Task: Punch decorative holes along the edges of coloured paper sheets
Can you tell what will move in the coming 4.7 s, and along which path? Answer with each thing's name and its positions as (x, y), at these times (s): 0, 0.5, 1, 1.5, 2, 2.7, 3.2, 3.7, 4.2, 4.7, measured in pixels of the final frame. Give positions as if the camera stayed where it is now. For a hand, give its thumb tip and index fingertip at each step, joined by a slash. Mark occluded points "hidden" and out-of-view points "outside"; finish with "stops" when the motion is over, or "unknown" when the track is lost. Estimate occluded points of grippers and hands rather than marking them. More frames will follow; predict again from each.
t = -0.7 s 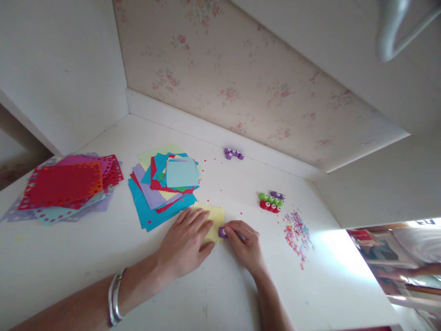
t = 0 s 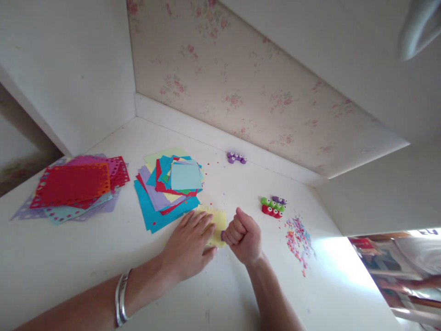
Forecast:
pale yellow punched paper sheet: (214, 225) (214, 225) (214, 225) (214, 225) (214, 225) (214, 225) (214, 225) (214, 225) (212, 238) (211, 243)
purple craft punch: (224, 236) (226, 236) (227, 236) (229, 236) (239, 232) (279, 195) (271, 197) stops
purple craft punch: (231, 160) (231, 160) (231, 160) (231, 160) (231, 160) (231, 160) (231, 160) (235, 164) (233, 184) (230, 225)
left hand: (217, 248)/(217, 229) (217, 247)/(216, 231) (217, 248)/(217, 229) (217, 243)/(217, 228) (215, 241)/(217, 228) (214, 241)/(219, 229) (213, 237)/(217, 225) (203, 235)/(210, 212) (209, 228)/(208, 228) unknown
right hand: (239, 209)/(246, 233) (225, 213)/(235, 235) (234, 211)/(242, 232) (234, 240)/(226, 235) (242, 237)/(238, 229) (283, 194)/(277, 194) (273, 183)/(265, 180) (238, 165)/(233, 162) (235, 186)/(232, 183) (237, 230)/(232, 220)

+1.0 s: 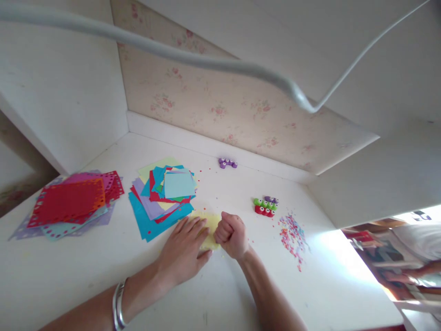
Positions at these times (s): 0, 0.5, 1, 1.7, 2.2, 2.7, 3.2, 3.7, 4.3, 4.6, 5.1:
pale yellow punched paper sheet: (209, 229) (209, 229) (209, 229) (209, 229) (209, 229) (209, 229) (205, 241) (205, 246) (204, 252) stops
purple craft punch: (220, 237) (222, 236) (232, 233) (269, 194) (262, 197) stops
purple craft punch: (223, 165) (223, 165) (223, 165) (223, 165) (223, 165) (226, 169) (225, 188) (223, 226) (221, 229) (221, 231) (217, 236)
left hand: (211, 249)/(211, 231) (211, 245)/(211, 231) (209, 243)/(211, 230) (208, 244)/(213, 231) (207, 239)/(210, 227) (197, 239)/(204, 216) (203, 231)/(202, 231) unknown
right hand: (223, 211)/(232, 231) (226, 240)/(219, 236) (234, 237)/(231, 230) (273, 193)/(267, 194) (263, 183)/(255, 181) (228, 169)/(225, 167) (227, 190)/(224, 186) (228, 230)/(224, 221) (226, 234)/(220, 227) (225, 235)/(219, 230) (222, 236)/(216, 229)

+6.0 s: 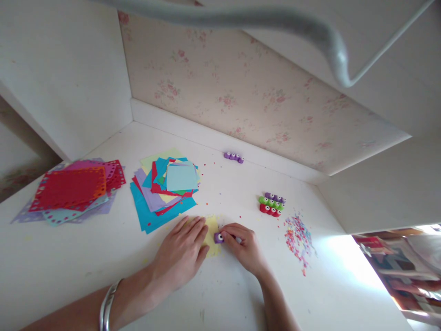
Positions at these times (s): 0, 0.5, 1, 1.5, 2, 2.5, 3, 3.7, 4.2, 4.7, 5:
pale yellow punched paper sheet: (210, 235) (210, 235) (210, 235) (210, 235) (210, 235) (210, 235) (210, 235) (210, 235) (210, 235) (200, 239) (203, 244)
purple craft punch: (219, 237) (219, 237) (219, 238) (218, 238) (218, 239) (235, 235) (269, 190) (261, 193) stops
purple craft punch: (240, 160) (240, 160) (240, 160) (240, 160) (240, 160) (240, 160) (240, 160) (240, 160) (239, 160) (234, 183) (225, 224)
left hand: (206, 244)/(210, 229) (207, 244)/(209, 228) (206, 245)/(209, 229) (206, 244)/(209, 228) (206, 244)/(209, 229) (207, 244)/(211, 230) (208, 244)/(215, 231) (205, 233)/(207, 219) (199, 233)/(203, 215) (204, 221)/(206, 215) (208, 223)/(208, 221)
right hand: (224, 233)/(217, 236) (235, 225)/(231, 237) (221, 213)/(230, 237) (217, 218)/(229, 240) (222, 234)/(217, 234) (240, 237)/(234, 234) (274, 195)/(269, 192) (261, 180)/(254, 177) (237, 163)/(237, 157) (238, 186)/(236, 182) (230, 227)/(227, 220)

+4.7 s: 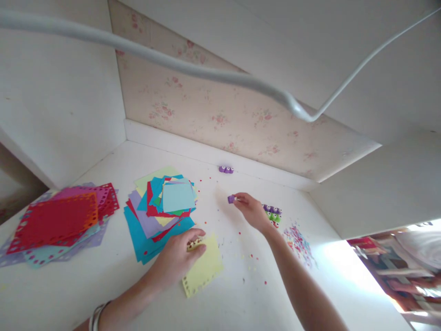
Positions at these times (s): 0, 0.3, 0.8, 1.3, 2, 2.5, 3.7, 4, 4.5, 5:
pale yellow punched paper sheet: (201, 265) (205, 269) (203, 269) (202, 271) (203, 271) (209, 264) stops
purple craft punch: (232, 199) (226, 245) (225, 248) (223, 250) (218, 259) (217, 259) (218, 260) (215, 260) (217, 259) (218, 258)
left hand: (204, 244)/(206, 237) (208, 246)/(208, 243) (207, 246)/(208, 243) (206, 246)/(209, 242) (207, 248)/(211, 241) (210, 281)/(210, 256) stops
right hand: (236, 202)/(233, 197) (231, 248)/(227, 240) (229, 253)/(225, 244) (227, 255)/(222, 247) (221, 261)/(216, 255) (221, 250)/(215, 256) (238, 239)/(237, 257) (230, 234)/(239, 261) (214, 237)/(227, 262) (217, 240)/(227, 264)

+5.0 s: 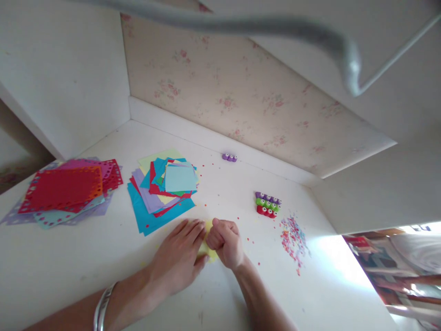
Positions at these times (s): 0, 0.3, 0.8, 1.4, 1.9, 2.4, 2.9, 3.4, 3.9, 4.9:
pale yellow punched paper sheet: (207, 243) (207, 243) (207, 243) (207, 243) (207, 243) (207, 243) (207, 243) (202, 250) stops
purple craft punch: (216, 236) (217, 236) (243, 230) (285, 193) (275, 195) stops
purple craft punch: (234, 159) (234, 159) (234, 159) (234, 159) (234, 159) (234, 159) (237, 168) (223, 224) (222, 229) (216, 237)
left hand: (206, 254)/(209, 232) (206, 254)/(210, 232) (206, 254)/(209, 231) (207, 253)/(213, 232) (207, 253)/(213, 233) (207, 244)/(207, 222) (200, 235)/(204, 216) (204, 230)/(205, 235) (205, 233)/(206, 236) (204, 231)/(208, 225)
right hand: (216, 218)/(225, 241) (219, 234)/(217, 232) (249, 230)/(241, 230) (290, 192)/(284, 190) (284, 192)/(278, 189) (238, 165)/(237, 157) (236, 168)/(236, 168) (229, 229)/(228, 225) (227, 236)/(224, 230) (221, 239)/(215, 233)

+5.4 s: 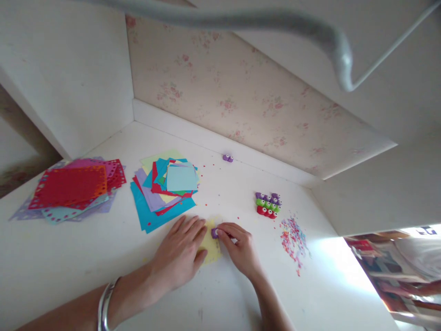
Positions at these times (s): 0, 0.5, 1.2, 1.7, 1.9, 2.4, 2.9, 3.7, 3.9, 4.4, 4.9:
purple craft punch: (216, 233) (216, 232) (216, 232) (216, 232) (216, 232) (236, 225) (275, 190) (272, 192) stops
purple craft punch: (230, 159) (230, 159) (230, 159) (230, 159) (230, 159) (230, 159) (230, 159) (230, 159) (230, 158) (230, 186) (218, 217)
left hand: (205, 249)/(210, 231) (204, 248)/(210, 230) (204, 248)/(210, 229) (203, 250)/(210, 230) (204, 250)/(210, 231) (203, 249)/(209, 230) (204, 247)/(212, 229) (206, 248)/(210, 227) (204, 238)/(206, 220) (199, 229)/(199, 232) (206, 223)/(205, 231)
right hand: (220, 231)/(214, 231) (228, 225)/(223, 230) (217, 207)/(226, 228) (219, 208)/(227, 227) (227, 207)/(231, 224) (240, 226)/(237, 227) (279, 191)/(275, 190) (236, 167)/(235, 160) (227, 159)/(228, 155) (233, 186)/(231, 183) (223, 222)/(221, 214)

